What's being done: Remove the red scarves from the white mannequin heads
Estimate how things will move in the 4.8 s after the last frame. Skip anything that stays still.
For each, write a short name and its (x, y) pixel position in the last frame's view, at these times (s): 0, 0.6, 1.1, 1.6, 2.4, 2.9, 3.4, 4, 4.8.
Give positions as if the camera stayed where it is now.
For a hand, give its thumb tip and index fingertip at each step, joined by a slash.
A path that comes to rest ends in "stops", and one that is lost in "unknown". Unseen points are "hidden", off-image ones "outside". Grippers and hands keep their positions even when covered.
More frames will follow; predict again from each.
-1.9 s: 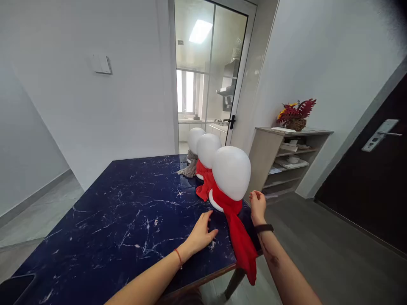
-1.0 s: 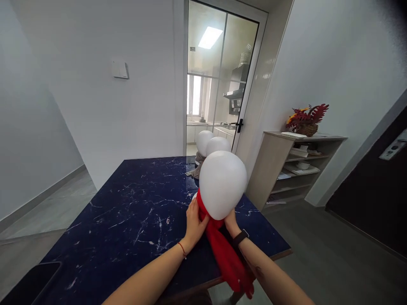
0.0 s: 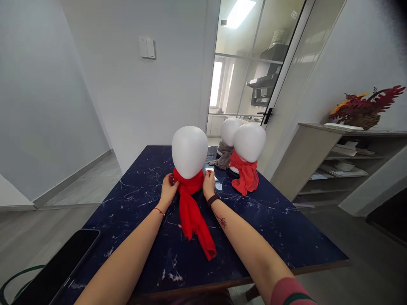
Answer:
bright red scarf: (190, 204) (191, 206) (192, 206) (188, 199) (177, 191) (177, 191) (173, 192) (175, 190) (182, 189)
left hand: (179, 180)/(175, 174) (181, 185)/(178, 181) (184, 190)/(183, 187) (172, 188)/(176, 186) unknown
right hand: (208, 172)/(206, 171) (203, 177)/(203, 176) (203, 180)/(202, 176) (204, 180)/(203, 176) (205, 181)/(204, 176) (204, 180)/(204, 176) (204, 179)/(204, 176) (207, 180)/(208, 175) (201, 175)/(200, 176)

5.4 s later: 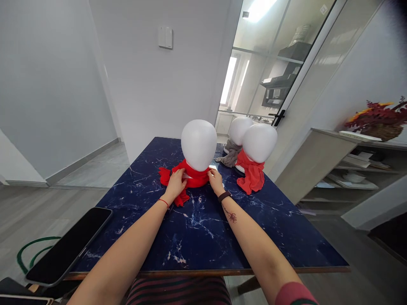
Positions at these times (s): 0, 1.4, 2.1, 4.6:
white mannequin head: (198, 148) (198, 148) (200, 140) hidden
bright red scarf: (189, 180) (187, 187) (187, 187) (197, 184)
left hand: (185, 178)/(187, 170) (193, 185)/(183, 170) (194, 178)/(184, 165) (195, 180)/(202, 169)
right hand: (208, 172)/(206, 176) (207, 173)/(207, 172) (207, 168)/(207, 167) unknown

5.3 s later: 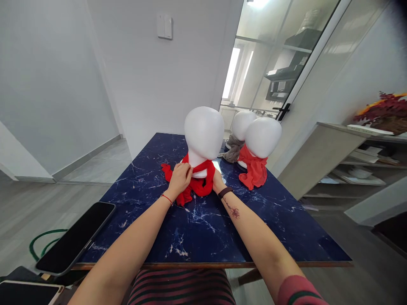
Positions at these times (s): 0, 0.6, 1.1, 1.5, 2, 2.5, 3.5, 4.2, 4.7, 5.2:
white mannequin head: (203, 139) (207, 139) (207, 137) (205, 138) (200, 136) (191, 134) (174, 128) (171, 129) (169, 132) hidden
bright red scarf: (195, 184) (191, 182) (196, 182) (196, 181) (196, 182) (193, 181) (198, 175) (199, 178) (198, 174) (202, 168)
left hand: (192, 168)/(192, 172) (179, 168)/(184, 167) (195, 177)/(194, 163) (189, 165)/(183, 158) (191, 166)/(178, 156) unknown
right hand: (207, 165)/(207, 164) (207, 165)/(206, 164) (206, 164)/(205, 164) (207, 164)/(206, 164) (206, 163)/(203, 162) (202, 166)/(203, 163) (229, 162)/(227, 161) (217, 162)/(216, 160) (194, 179)/(195, 171) (201, 171)/(199, 166)

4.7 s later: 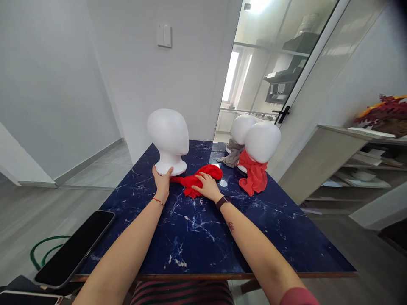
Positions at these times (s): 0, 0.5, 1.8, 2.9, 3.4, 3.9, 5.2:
white mannequin head: (169, 139) hidden (169, 131) (168, 128) stops
bright red scarf: (198, 180) (201, 174) (197, 153) stops
right hand: (193, 185)/(195, 176) (200, 177)/(199, 171) (201, 151)/(198, 151) (200, 152)/(197, 148) (206, 148)/(204, 147) (204, 160)/(202, 161) (257, 171)/(258, 172)

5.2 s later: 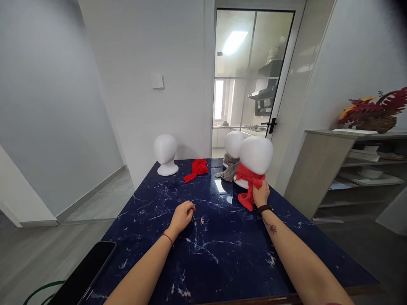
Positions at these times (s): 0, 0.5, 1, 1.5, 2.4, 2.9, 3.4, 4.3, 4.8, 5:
white mannequin head: (255, 159) (208, 167) (192, 172) stops
coral red scarf: (249, 184) (211, 197) (197, 208) (197, 210) (195, 209) (198, 209) (197, 210) (198, 215) stops
left hand: (191, 210)/(195, 214) (190, 198)/(187, 190) (185, 200)/(181, 186) (185, 203)/(178, 194) (182, 201)/(181, 200) (177, 203)/(176, 202) (180, 204)/(175, 203) (192, 211)/(196, 212) (192, 212)/(198, 205) (192, 208)/(195, 207)
right hand: (254, 182)/(256, 183) (219, 201)/(217, 199) (194, 216)/(195, 207) (202, 206)/(199, 207) (202, 206)/(203, 211) (212, 195)/(212, 204) (210, 199)/(209, 201) (201, 210)/(205, 217) (205, 205)/(204, 206) (201, 208)/(202, 214)

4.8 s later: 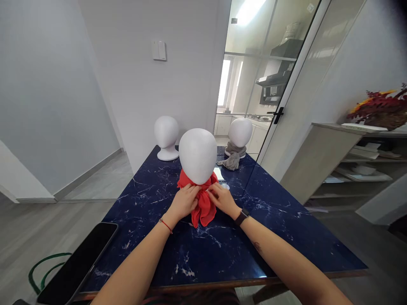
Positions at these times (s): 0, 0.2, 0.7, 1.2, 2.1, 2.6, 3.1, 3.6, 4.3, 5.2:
coral red scarf: (202, 200) (200, 201) (204, 195) (202, 193) (208, 187) (208, 186) (199, 200) (198, 200) (200, 187) (200, 189)
left hand: (195, 198)/(201, 192) (195, 194)/(198, 193) (197, 195)/(201, 193) (194, 193)/(192, 193) (190, 196)/(189, 193) (196, 194)/(186, 193) (182, 189)/(181, 194) (180, 186)/(181, 193) (178, 186)/(176, 175) (185, 191)/(189, 190)
right hand: (208, 192)/(207, 193) (205, 194)/(204, 200) (212, 186)/(211, 194) (212, 186)/(211, 194) (242, 173)/(234, 183) (239, 173)/(234, 180) (236, 173)/(232, 180) (204, 201)/(207, 204) (220, 184)/(220, 175) (198, 197)/(209, 178)

